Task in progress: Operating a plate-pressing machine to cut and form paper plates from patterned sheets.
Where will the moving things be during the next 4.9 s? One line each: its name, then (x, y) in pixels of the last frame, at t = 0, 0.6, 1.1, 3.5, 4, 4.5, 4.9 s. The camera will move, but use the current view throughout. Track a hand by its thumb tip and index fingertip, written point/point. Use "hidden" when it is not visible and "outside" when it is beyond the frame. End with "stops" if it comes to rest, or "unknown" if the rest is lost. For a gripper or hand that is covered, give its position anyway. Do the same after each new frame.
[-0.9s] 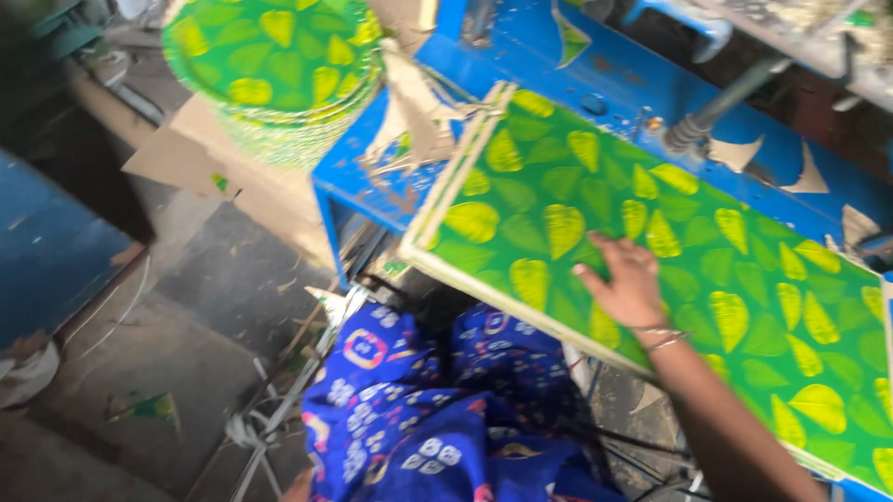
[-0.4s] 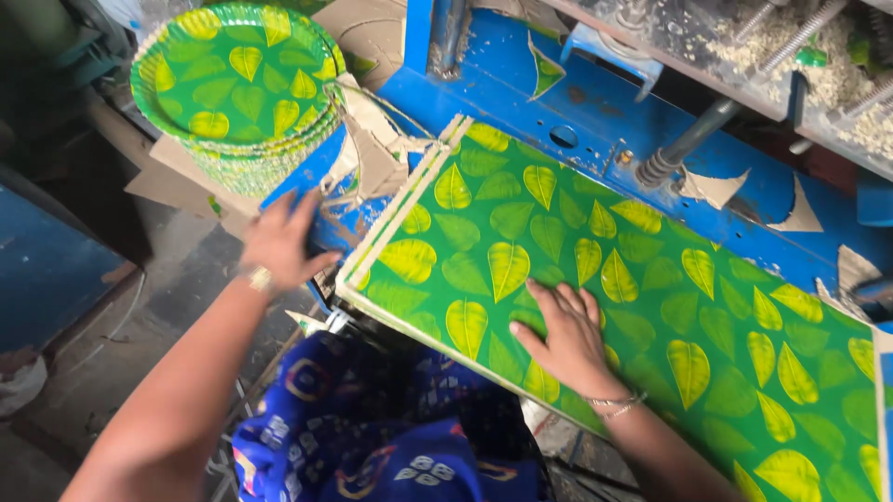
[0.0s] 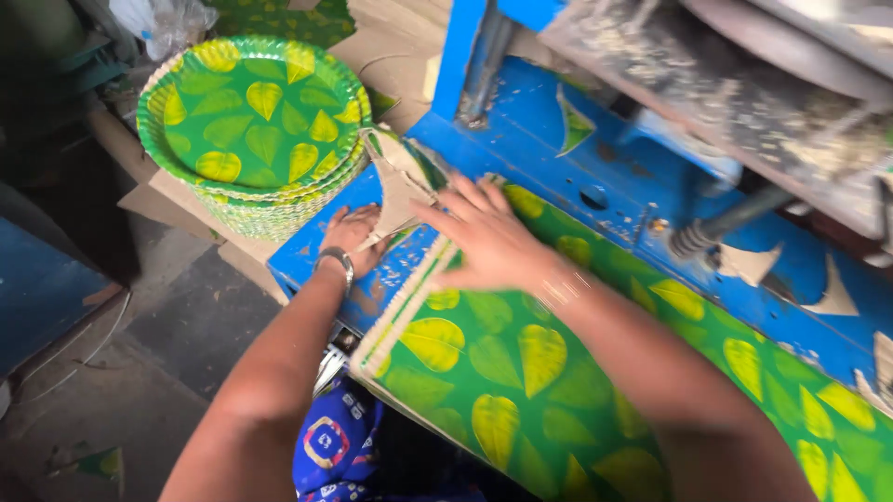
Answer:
bunch of paper offcuts: (402, 181) (437, 158) (468, 138) hidden hidden hidden hidden
stack of green leaf-patterned sheets: (628, 376) (628, 376) (628, 376) (583, 325) (586, 351) (595, 372) (465, 272)
single green leaf-patterned sheet: hidden hidden hidden hidden hidden (600, 370) (640, 378)
left hand: (388, 239)/(391, 214) (389, 222)/(378, 186) (386, 219)/(376, 185) unknown
right hand: (436, 288)/(412, 203) (457, 192)/(431, 162) (494, 163)/(462, 142) outside outside outside outside

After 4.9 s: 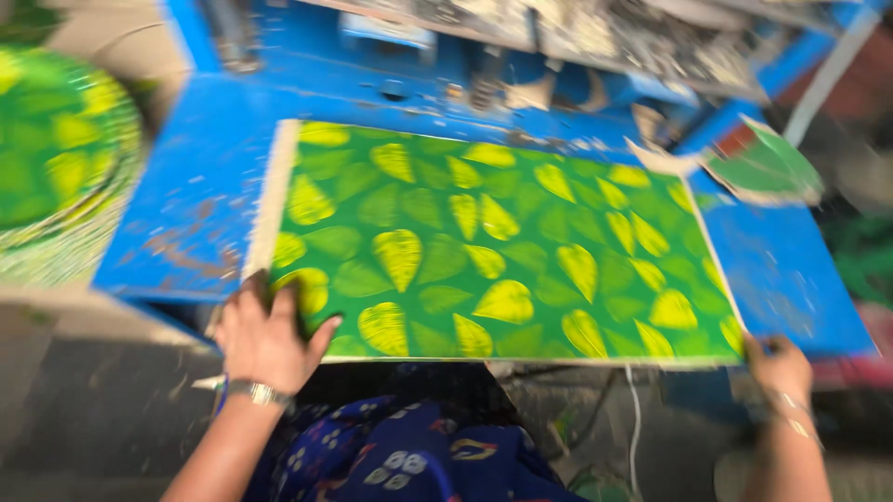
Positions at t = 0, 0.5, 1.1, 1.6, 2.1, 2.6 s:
single green leaf-patterned sheet: (500, 244) (546, 248) (538, 271) stops
green leaf-patterned paper plate: hidden hidden outside outside outside (521, 203)
green leaf-patterned paper plate: hidden outside outside outside outside (633, 239)
left hand: (334, 321)/(293, 282) (367, 316)/(335, 267) (474, 20)/(466, 6) (470, 3)/(468, 5) outside (525, 332)/(524, 288)

